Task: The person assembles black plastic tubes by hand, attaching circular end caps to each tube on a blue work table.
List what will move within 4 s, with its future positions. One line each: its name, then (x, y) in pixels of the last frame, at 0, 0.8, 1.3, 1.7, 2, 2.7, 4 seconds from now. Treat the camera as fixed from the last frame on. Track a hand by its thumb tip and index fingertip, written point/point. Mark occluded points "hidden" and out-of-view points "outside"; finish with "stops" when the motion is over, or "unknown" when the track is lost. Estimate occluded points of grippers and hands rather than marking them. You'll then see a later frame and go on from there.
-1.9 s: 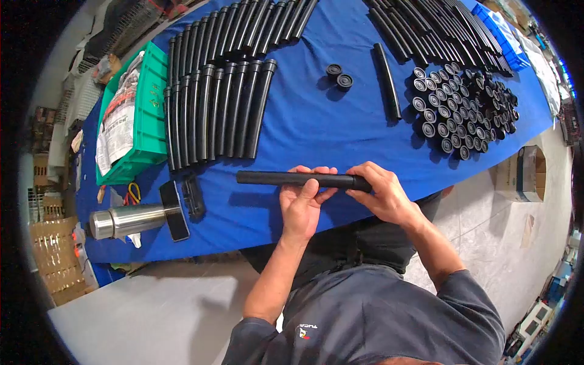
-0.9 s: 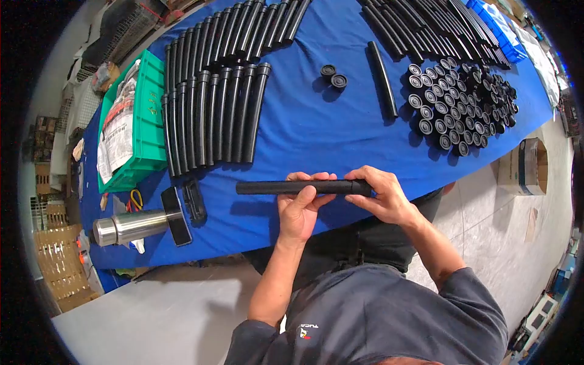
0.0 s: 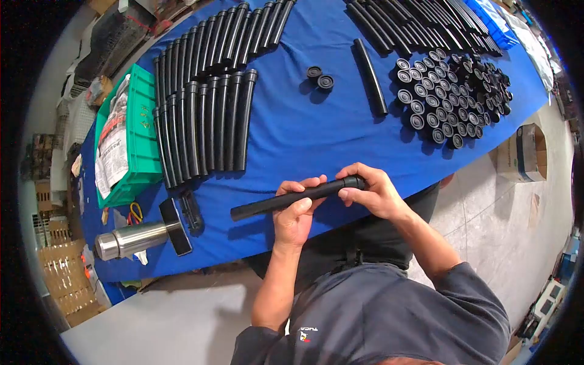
black plastic tube with end cap: (299, 197) (301, 193) (309, 187) (308, 191) (307, 190) (313, 189) (206, 114)
left hand: (307, 203)/(299, 186) (309, 198)/(302, 182) (307, 194)/(301, 177) (305, 197)/(299, 179) (303, 197)/(299, 180) (305, 195)/(303, 178) (214, 135)/(201, 124)
right hand: (341, 193)/(338, 177) (345, 194)/(344, 178) (352, 195)/(353, 176) (351, 200)/(352, 180) (351, 205)/(352, 184) (360, 202)/(359, 183) (363, 166)/(362, 151)

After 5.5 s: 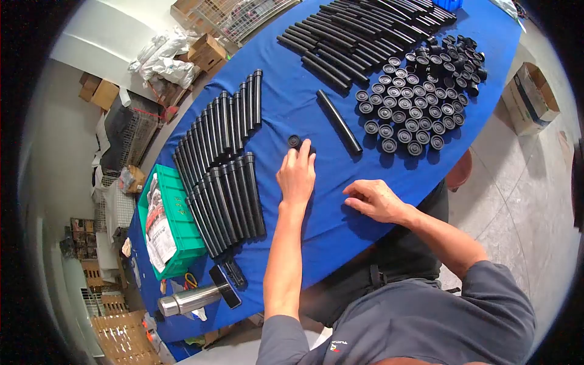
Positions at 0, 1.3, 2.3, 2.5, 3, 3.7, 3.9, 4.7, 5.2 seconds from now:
black plastic tube: (339, 121) (313, 170) (297, 265) (298, 261) (321, 251) (319, 251) (290, 252) (311, 254) (319, 253)
round black end cap: (306, 149) (343, 165) stops
left hand: (312, 158)/(307, 143) (310, 241)/(283, 240) (302, 264)/(292, 254) (302, 262)/(292, 251) (319, 262)/(310, 249) (317, 264)/(310, 249) (304, 264)/(296, 252) (311, 263)/(303, 251) (313, 264)/(308, 253)
right hand: (348, 202)/(348, 193) (352, 193)/(340, 179) (339, 178)/(334, 170) (342, 179)/(332, 155) (330, 255)/(321, 241) (333, 258)/(323, 236) (334, 267)/(317, 227) (334, 259)/(320, 242) (334, 255)/(326, 241)

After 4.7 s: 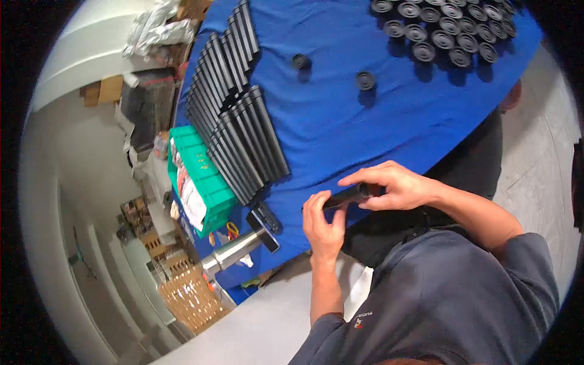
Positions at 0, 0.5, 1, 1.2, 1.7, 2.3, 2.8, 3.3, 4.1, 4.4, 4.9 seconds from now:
black plastic tube: (338, 199) (345, 199) (323, 205) (302, 196) (303, 194) (305, 193) (303, 194) (310, 194) (308, 192) (312, 194) (311, 197)
round black end cap: (366, 81) (366, 81) (366, 81) (362, 79) (359, 155) (364, 164) (362, 165) (370, 163) (367, 162) (374, 160) (373, 166)
left hand: (341, 206)/(328, 194) (339, 212)/(332, 200) (331, 207)/(328, 186) (319, 189)/(309, 175) (322, 190)/(308, 178) (327, 186)/(317, 175) (328, 184)/(318, 174) (314, 194)/(304, 174) (312, 192)/(309, 179) (315, 195)/(310, 183) (319, 196)/(312, 185)
right hand: (363, 208)/(344, 186) (361, 205)/(352, 184) (359, 197)/(350, 169) (362, 105)/(342, 82) (349, 175)/(340, 152) (351, 182)/(343, 162) (349, 184)/(341, 165) (357, 187)/(349, 162) (346, 186)/(337, 165) (348, 185)/(347, 167) (349, 190)/(347, 172)

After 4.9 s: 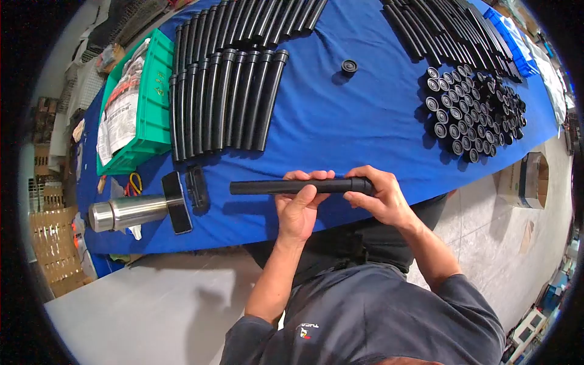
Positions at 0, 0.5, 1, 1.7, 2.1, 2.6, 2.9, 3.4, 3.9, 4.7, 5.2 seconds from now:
black plastic tube: (297, 186) (303, 185) (304, 186) (315, 177) (341, 175) (366, 179) (372, 181) (385, 177) (375, 165) stops
round black end cap: (362, 186) (369, 186) (368, 188) (383, 185) (392, 182) (406, 182) (408, 185) (417, 180) (415, 171) stops
left hand: (311, 189)/(305, 175) (313, 188)/(309, 173) (315, 190)/(309, 173) (276, 198)/(276, 195) (187, 198)/(172, 200) (181, 197)/(169, 199) (185, 197)/(172, 201) (363, 180)/(363, 158) (380, 170)/(382, 155) stops
right hand: (347, 196)/(349, 179) (353, 198)/(353, 179) (352, 199)/(354, 179) (366, 189)/(365, 178) (375, 190)/(377, 171) (389, 189)/(389, 171) (390, 194)/(392, 174) (397, 184)/(405, 165) (500, 86)/(501, 82) (494, 87)/(493, 76) (487, 98)/(484, 80)

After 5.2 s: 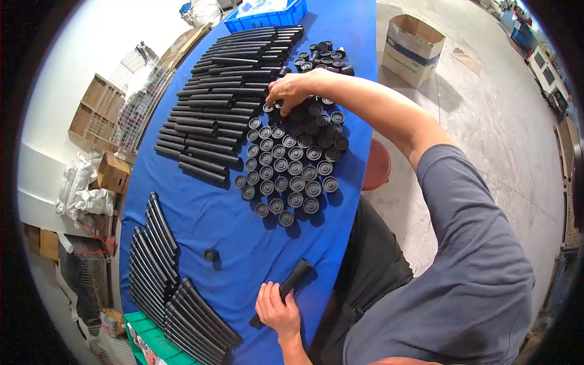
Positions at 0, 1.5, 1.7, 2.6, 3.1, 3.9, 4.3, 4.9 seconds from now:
black plastic tube: (283, 292) (271, 304) (268, 312) (267, 336) (297, 342) (310, 330) (296, 350) (192, 318)
round black end cap: (304, 268) (293, 278) (288, 289) (280, 317) (295, 333) (316, 310) (301, 332) (172, 297)
handful of black end caps: (276, 106) (239, 223) (239, 220) (245, 217) stops
left hand: (289, 290)/(276, 286) (289, 291)/(275, 286) (289, 292)/(274, 288) (285, 315)/(267, 312) (301, 348)/(301, 336) (318, 339)/(304, 330) (311, 346)/(296, 336) (209, 324)/(193, 319)
right hand: (286, 117)/(269, 108) (243, 225)/(235, 229) (252, 221)/(232, 232) (284, 261)/(268, 260) (310, 343)/(286, 331) (326, 324)/(312, 315) (316, 332)/(304, 324) (234, 310)/(222, 298)

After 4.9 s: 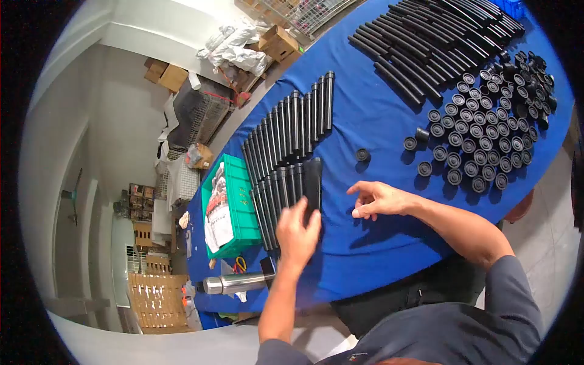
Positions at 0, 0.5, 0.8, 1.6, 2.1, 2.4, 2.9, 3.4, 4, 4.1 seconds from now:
black plastic tube: (312, 196) (302, 115) (305, 118) (304, 118) (314, 112) (314, 112) (314, 112) hidden hidden hidden
round black end cap: (313, 166) (302, 86) (304, 90) (304, 90) (315, 86) (315, 86) (315, 86) hidden hidden hidden
round black end cap: (362, 156) (362, 156) (362, 156) (362, 156) (363, 154) (404, 165) (417, 159) stops
left hand: (316, 211)/(305, 197) (304, 112)/(295, 111) (306, 114)/(297, 110) (308, 114)/(296, 109) (371, 158)/(365, 142) (405, 173)/(407, 154) (406, 157)/(417, 142) (400, 52)/(418, 39) (408, 55)/(422, 44) (408, 50)/(422, 43)
right hand: (352, 216)/(346, 198) (356, 219)/(353, 208) (356, 218)/(354, 207) (358, 221)/(360, 217) (360, 228)/(365, 224) (360, 230)/(364, 225) (359, 229)/(364, 225) (359, 226)/(366, 222) stops

